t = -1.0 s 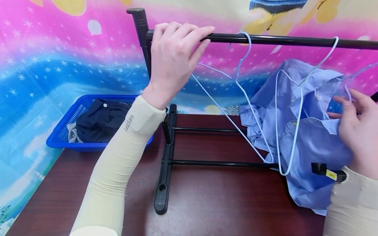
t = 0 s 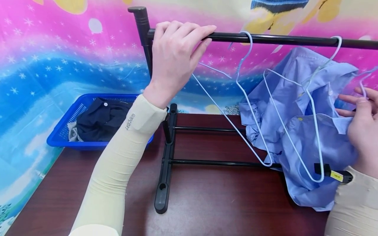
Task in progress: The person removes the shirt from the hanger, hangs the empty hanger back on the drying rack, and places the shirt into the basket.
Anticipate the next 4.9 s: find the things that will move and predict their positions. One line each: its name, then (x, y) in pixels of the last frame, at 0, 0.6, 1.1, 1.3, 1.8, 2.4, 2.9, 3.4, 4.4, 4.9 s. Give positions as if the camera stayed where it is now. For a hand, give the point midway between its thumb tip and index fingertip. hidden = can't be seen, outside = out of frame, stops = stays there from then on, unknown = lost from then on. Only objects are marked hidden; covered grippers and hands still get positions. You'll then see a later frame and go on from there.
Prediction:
light blue button-up shirt: (307, 125) (312, 119) (307, 128) (298, 132) (286, 143) (277, 149) (273, 149) (273, 149) (267, 148) (257, 148)
pale blue wire hanger: (332, 98) (343, 95) (338, 108) (326, 116) (299, 129) (280, 136) (275, 138) (273, 139) (267, 141) (257, 142)
left hand: (216, 30) (216, 30) (217, 30) (216, 30) (216, 30) (216, 30) (212, 46) (205, 83) (209, 133) (210, 139)
right hand: (365, 90) outside (372, 106) (360, 111) (325, 122) (301, 131) (295, 133) (292, 135) (284, 136) (274, 135)

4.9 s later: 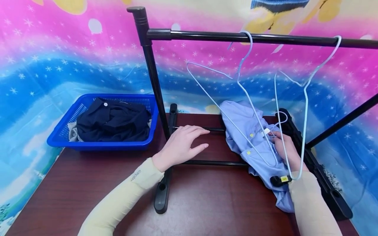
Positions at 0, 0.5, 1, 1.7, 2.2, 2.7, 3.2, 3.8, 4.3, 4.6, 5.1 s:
light blue button-up shirt: (257, 148) (242, 149) (226, 156) (212, 165) (203, 168) (205, 164) (204, 166) (205, 167) (204, 168) stops
pale blue wire hanger: (258, 142) (245, 143) (230, 147) (214, 157) (207, 159) (207, 154) (208, 155) (209, 155) (200, 154) stops
left hand: (211, 139) (208, 126) (206, 126) (185, 158) (179, 159) (181, 146) (186, 150) (178, 152) (176, 149) (178, 145) (186, 140)
right hand: (274, 135) (257, 137) (241, 146) (224, 152) (217, 150) (215, 141) (217, 143) (219, 142) (225, 146) (225, 150) (221, 152)

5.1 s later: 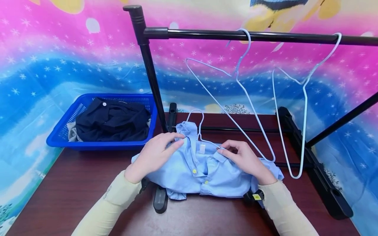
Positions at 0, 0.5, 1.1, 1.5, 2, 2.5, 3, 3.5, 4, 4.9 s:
pale blue wire hanger: (198, 154) (192, 152) (187, 150) (181, 146) (176, 144) (177, 144) (177, 146) (176, 145) (177, 145) (176, 140)
left hand: (185, 140) (186, 142) (183, 140) (178, 135) (171, 133) (171, 134) (172, 135) (173, 135) (175, 134) (169, 126)
right hand: (221, 151) (217, 151) (214, 151) (222, 151) (231, 154) (237, 153) (236, 150) (239, 147) (233, 148) (232, 157)

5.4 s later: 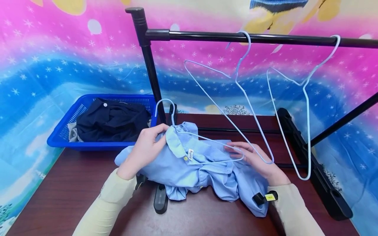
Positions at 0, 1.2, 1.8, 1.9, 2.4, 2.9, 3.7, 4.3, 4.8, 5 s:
light blue button-up shirt: (196, 169) (199, 172) (198, 172) (198, 172) (199, 172) (203, 174) (204, 175) stops
pale blue wire hanger: (177, 148) (189, 155) (195, 152) (200, 150) (204, 151) (211, 162) (213, 162) (223, 161) (230, 160) (233, 159)
left hand: (172, 132) (184, 138) (180, 136) (179, 136) (180, 138) (190, 146) (191, 147) (187, 146) (185, 145) (184, 146)
right hand: (234, 147) (225, 151) (231, 148) (235, 147) (233, 146) (220, 142) (219, 142) (230, 141) (237, 139) (242, 140)

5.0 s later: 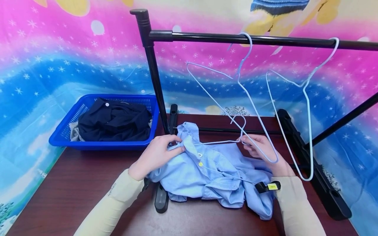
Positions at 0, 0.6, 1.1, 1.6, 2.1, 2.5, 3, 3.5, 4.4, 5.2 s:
pale blue wire hanger: (234, 159) (244, 153) (253, 149) (258, 147) (265, 146) (270, 143) (275, 140) (277, 137) (286, 129) (298, 127)
left hand: (185, 146) (176, 143) (180, 144) (181, 145) (185, 134) (188, 125) (192, 115) (203, 96) (213, 47) (212, 37)
right hand: (242, 140) (255, 139) (266, 136) (274, 136) (280, 133) (284, 130) (291, 127) (292, 124) (302, 116) (317, 113)

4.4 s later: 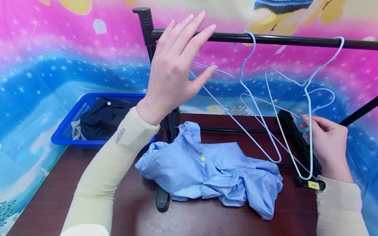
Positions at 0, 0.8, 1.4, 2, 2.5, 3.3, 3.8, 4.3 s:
pale blue wire hanger: (288, 129) (300, 128) (313, 119) (328, 111) (330, 107) (333, 100) (329, 100) (337, 101)
left hand: (216, 46) (215, 36) (216, 30) stops
right hand: (305, 116) (321, 113) (338, 102) (361, 96) unknown

